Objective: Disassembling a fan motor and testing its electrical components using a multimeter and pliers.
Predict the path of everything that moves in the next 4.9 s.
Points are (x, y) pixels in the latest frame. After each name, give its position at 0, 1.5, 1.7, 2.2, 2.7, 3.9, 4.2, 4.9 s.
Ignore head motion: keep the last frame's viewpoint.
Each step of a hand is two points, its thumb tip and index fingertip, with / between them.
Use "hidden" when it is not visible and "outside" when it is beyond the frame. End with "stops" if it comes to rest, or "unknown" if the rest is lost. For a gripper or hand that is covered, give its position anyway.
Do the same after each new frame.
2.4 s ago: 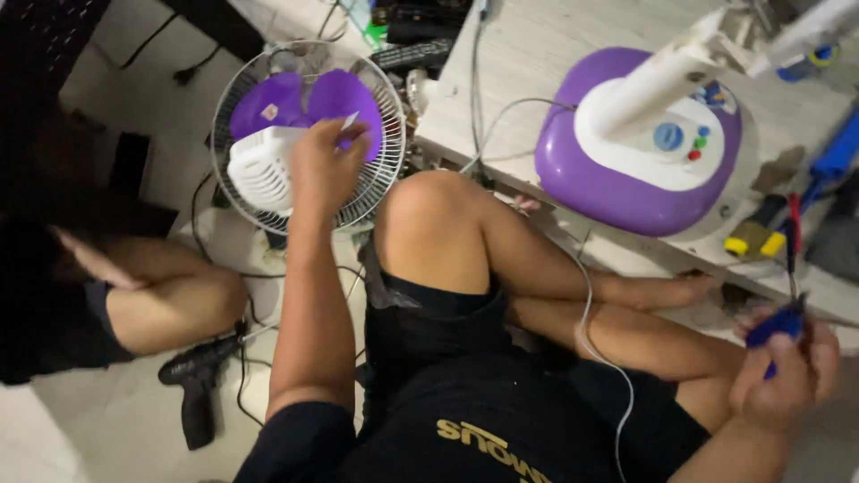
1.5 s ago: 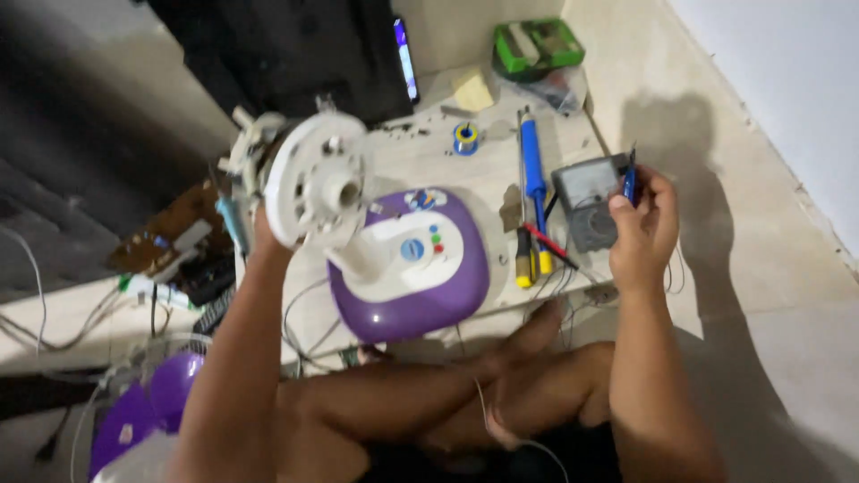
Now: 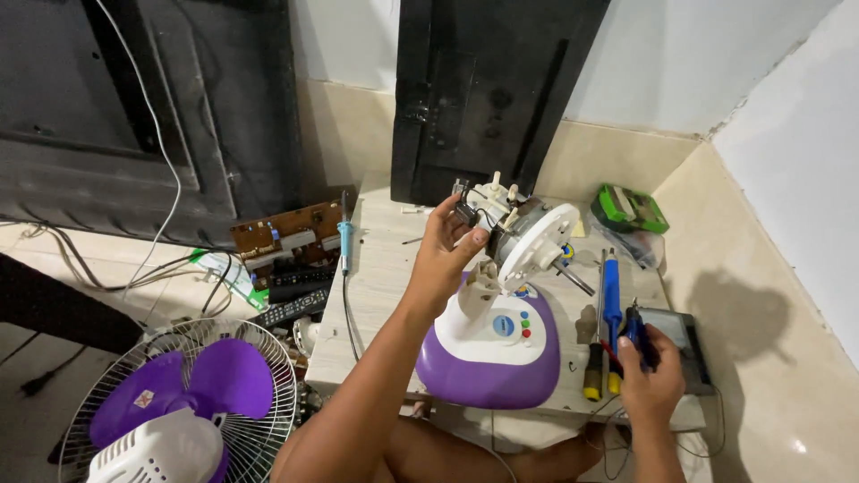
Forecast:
purple and white fan stand with exposed motor: (494, 295) (496, 306) (509, 302) (497, 293) (500, 287) (515, 312) (537, 359) (538, 410)
blue-handled cutting pliers: (636, 335) (661, 340) (679, 349) (636, 278) (604, 226) (617, 257) stops
left hand: (481, 235)/(460, 197) (496, 314)/(488, 295) (507, 311)/(501, 283) (505, 302)/(484, 272) (515, 297)/(508, 283) (548, 348)/(530, 309) (546, 374)/(544, 349) (600, 463)/(570, 430)
right hand: (626, 347)/(647, 331) (635, 348)/(659, 341) (628, 347)/(652, 339) (600, 291)/(621, 278) (587, 243)/(611, 241) (687, 430)/(692, 427) (718, 442)/(712, 429) (678, 421)/(687, 425)

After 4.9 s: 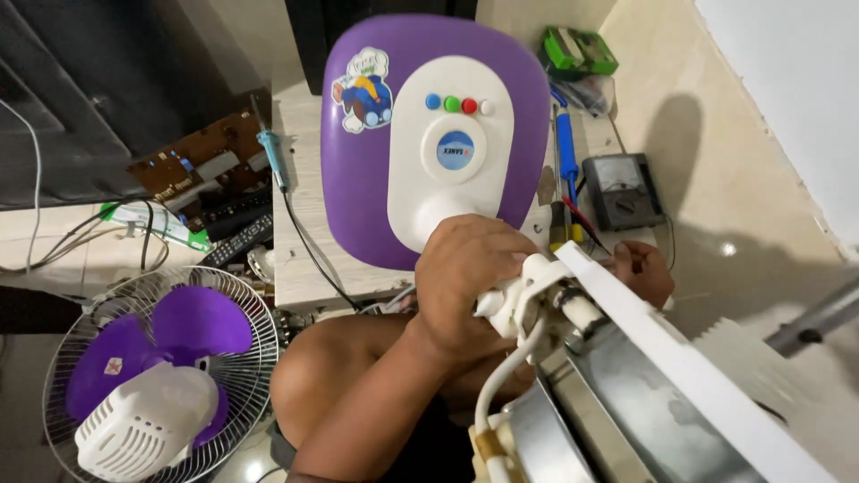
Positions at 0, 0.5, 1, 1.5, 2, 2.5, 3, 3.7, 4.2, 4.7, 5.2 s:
purple and white fan stand with exposed motor: (490, 255) (490, 264) (429, 153) (425, 150) (427, 147) (423, 210) (423, 177) (423, 177) (423, 177) (430, 151) (438, 173)
left hand: (558, 288)/(525, 264) (554, 291)/(522, 267) (473, 171)/(440, 161) (488, 145)/(428, 140) (475, 161)/(434, 138) (432, 181)/(359, 147) (442, 174)/(374, 134) (444, 169)/(370, 138) (467, 180)/(356, 128) (447, 177)/(444, 147) (462, 185)/(437, 137)
right hand: (618, 246)/(625, 249) (618, 244)/(623, 244) (620, 248)/(623, 249) (615, 244)/(617, 244) (610, 247)/(614, 247) (595, 262)/(597, 261) (594, 258)/(595, 257) (595, 254)/(596, 254) (598, 252)/(599, 251) (609, 243)/(608, 240) (579, 209)/(584, 187)

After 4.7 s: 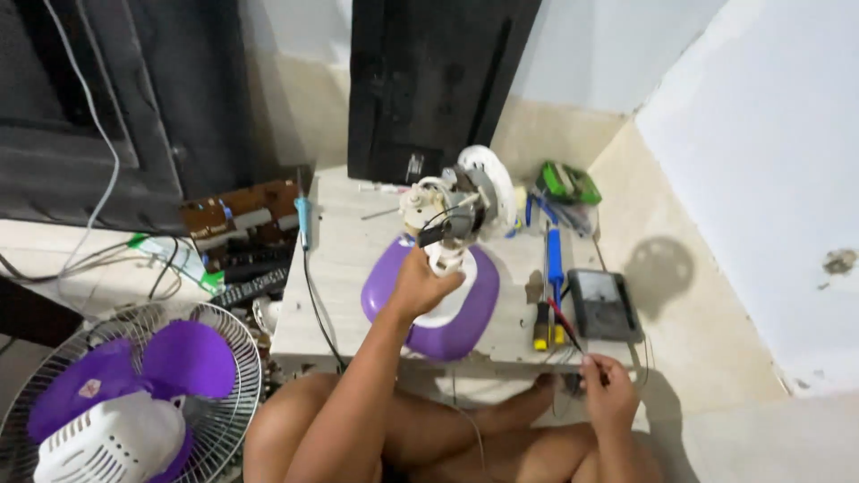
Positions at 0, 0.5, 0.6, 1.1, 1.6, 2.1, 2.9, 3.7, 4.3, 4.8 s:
purple and white fan stand with exposed motor: (446, 255) (449, 273) (447, 273) (438, 269) (432, 272) stops
left hand: (455, 278)/(456, 254) (467, 286)/(452, 245) (474, 288)/(449, 242) (449, 251)/(421, 204) (443, 246)/(421, 201) (443, 249)/(419, 202) (442, 250)/(420, 202) (448, 248)/(422, 209) stops
right hand: (589, 363)/(589, 361) (561, 323)/(567, 306) (553, 286)/(564, 258) (538, 243)/(539, 228) (535, 221)/(525, 233) (521, 236)/(527, 224) (520, 235)/(522, 226) (511, 235)/(517, 227) (513, 233)/(515, 228) (519, 226)/(513, 234)

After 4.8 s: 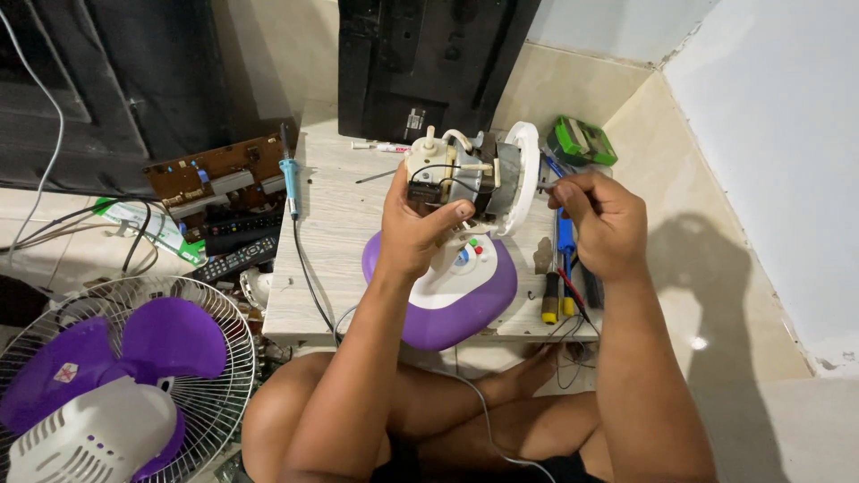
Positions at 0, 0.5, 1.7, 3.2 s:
purple and white fan stand with exposed motor: (454, 235) (455, 237) (457, 238) (466, 262)
left hand: (476, 213)/(444, 168) (479, 214)/(445, 166) (483, 215)/(449, 164) (454, 249)/(435, 208)
right hand: (560, 184)/(551, 193) (565, 179)/(555, 198) (564, 175)/(559, 203) (619, 264)/(623, 261)

